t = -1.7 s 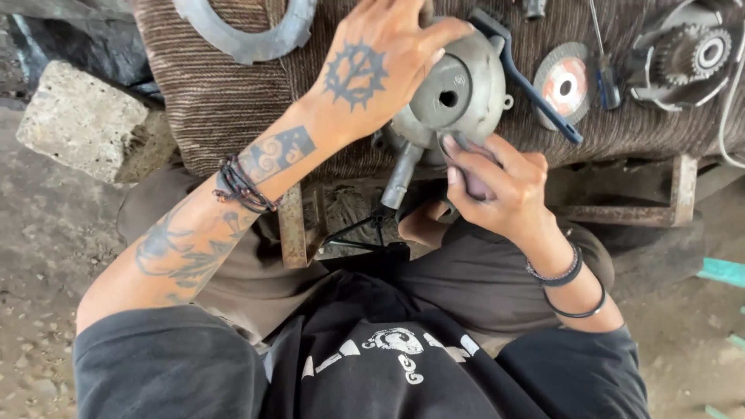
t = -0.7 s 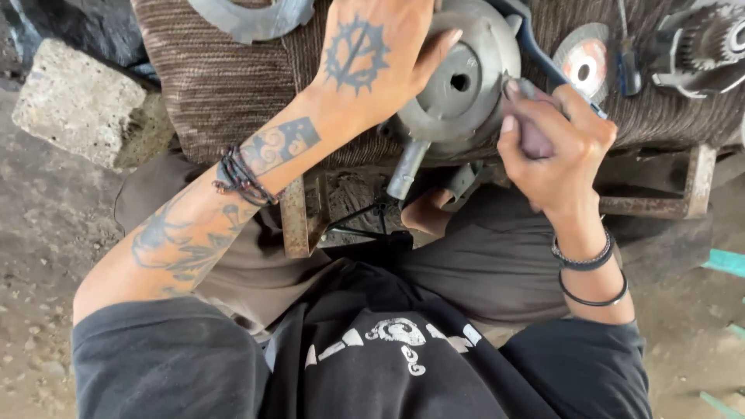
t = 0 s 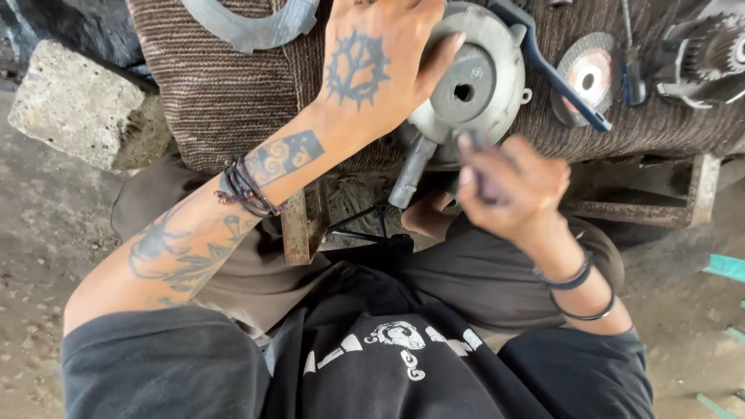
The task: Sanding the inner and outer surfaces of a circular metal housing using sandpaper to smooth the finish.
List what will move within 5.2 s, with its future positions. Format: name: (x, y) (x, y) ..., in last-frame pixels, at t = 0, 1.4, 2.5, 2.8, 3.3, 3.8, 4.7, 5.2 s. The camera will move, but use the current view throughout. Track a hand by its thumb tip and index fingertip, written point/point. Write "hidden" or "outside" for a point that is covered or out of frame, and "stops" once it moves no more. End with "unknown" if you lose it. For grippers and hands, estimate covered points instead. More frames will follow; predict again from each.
folded piece of sandpaper: (485, 172) (509, 158) (494, 165) (509, 155) (480, 172) (479, 166) (524, 138) (509, 156)
right hand: (477, 149)/(472, 138) (493, 139)/(490, 129) (478, 148)/(477, 140) (481, 146)/(475, 134) (470, 154)/(461, 139) (469, 149)/(464, 142) (492, 134)/(482, 119) (484, 143)/(478, 133)

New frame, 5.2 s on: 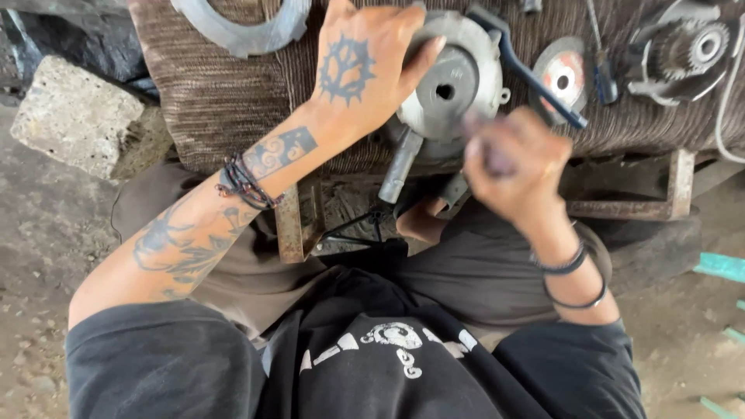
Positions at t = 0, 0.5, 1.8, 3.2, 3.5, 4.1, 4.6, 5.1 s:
folded piece of sandpaper: (494, 151) (475, 154) (515, 109) (500, 120) (497, 75) (560, 106) (518, 134) (501, 142)
left hand: (443, 33)/(410, 44) (439, 31)/(402, 44) (443, 33)/(408, 39) (444, 31)/(412, 47) (447, 30)/(412, 45) (458, 44)/(421, 10) (449, 48)/(390, 46) (442, 38)/(405, 50)
right hand: (469, 140)/(464, 131) (458, 141)/(456, 134) (495, 99)/(492, 87) (481, 96)/(481, 84) (482, 59)/(478, 42) (537, 96)/(536, 66) (491, 128)/(496, 100) (477, 133)/(469, 129)

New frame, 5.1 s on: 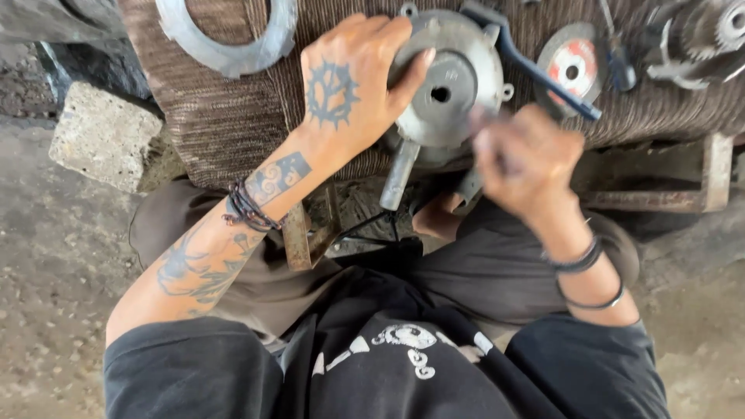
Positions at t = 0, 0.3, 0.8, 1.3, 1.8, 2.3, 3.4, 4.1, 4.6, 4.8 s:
folded piece of sandpaper: (501, 149) (510, 139) (518, 128) (519, 126) (517, 143) (511, 152) (502, 139) (510, 127) (502, 147) (483, 179)
left hand: (429, 50)/(395, 64) (426, 50)/(399, 60) (430, 49)/(394, 65) (428, 48)/(400, 59) (430, 50)/(402, 56) (429, 51)/(401, 58) (430, 51)/(397, 63) (436, 54)/(400, 67) (446, 67)/(410, 75) (443, 63)/(408, 67)
right hand: (474, 142)/(468, 137) (483, 132)/(474, 125) (489, 125)/(482, 120) (488, 122)/(479, 115) (488, 137)/(478, 129) (482, 145)/(476, 141) (481, 127)/(473, 119) (489, 116)/(484, 112) (485, 133)/(480, 116) (471, 163)/(467, 159)

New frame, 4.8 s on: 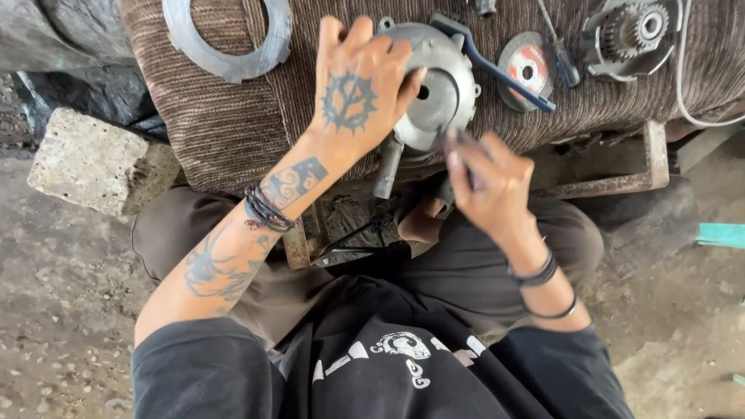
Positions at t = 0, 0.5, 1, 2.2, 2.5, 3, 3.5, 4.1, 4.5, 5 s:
folded piece of sandpaper: (468, 163) (458, 139) (476, 130) (483, 108) (500, 113) (472, 146) (469, 137) (480, 120) stops
left hand: (425, 64)/(394, 71) (405, 47)/(370, 61) (402, 50)/(369, 71) (397, 58)/(382, 33) (387, 62)/(390, 31) (402, 58)/(372, 60) (407, 53)/(363, 79) (398, 56)/(383, 37) (406, 58)/(386, 44) (407, 56)/(385, 49)
right hand: (456, 148)/(452, 148) (452, 118)/(441, 113) (459, 114)/(456, 114) (459, 101)/(455, 100) (478, 105)/(473, 101) (452, 130)/(445, 121) (444, 130)/(442, 123) (462, 110)/(456, 98) (455, 122)/(454, 116) (453, 124)/(450, 121)

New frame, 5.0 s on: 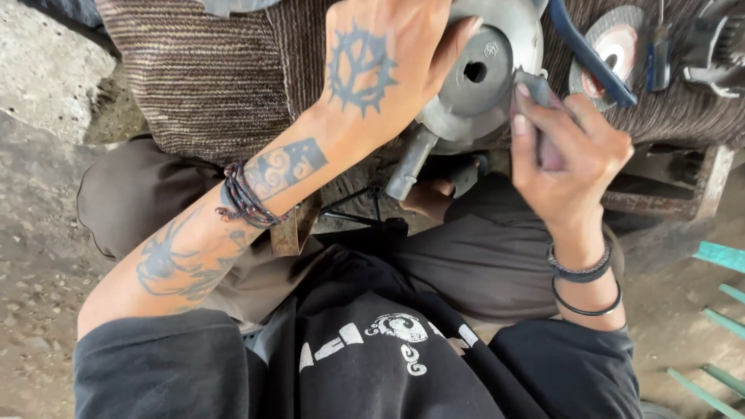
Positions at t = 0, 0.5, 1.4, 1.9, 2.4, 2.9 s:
folded piece of sandpaper: (545, 128) (545, 134) (525, 159) (531, 157) (506, 164) (516, 155)
left hand: (473, 17)/outside (474, 20)/(431, 14) (480, 19)/(434, 10) (478, 19)/(435, 11) (478, 16)/outside (477, 19)/(438, 4)
right hand: (509, 125)/(503, 117) (509, 128)/(506, 122) (494, 149)/(492, 142) (498, 139)/(493, 136) (483, 144)/(481, 134) (507, 132)/(500, 128)

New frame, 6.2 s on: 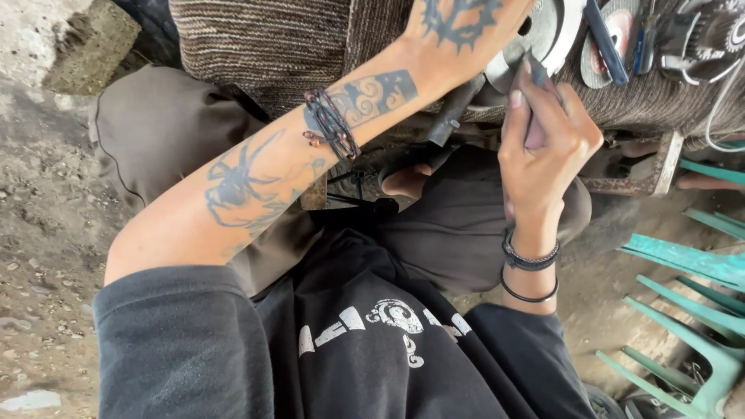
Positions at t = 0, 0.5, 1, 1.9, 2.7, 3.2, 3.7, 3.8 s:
folded piece of sandpaper: (534, 111) (518, 151) (589, 68) (529, 115) (560, 99) (566, 99) (535, 120) (538, 120)
right hand: (520, 94)/(513, 77) (503, 147)/(502, 136) (570, 47)/(559, 29) (519, 100)/(513, 108) (548, 74)/(536, 71) (548, 81)/(541, 75) (530, 96)/(526, 90) (522, 103)/(521, 102)

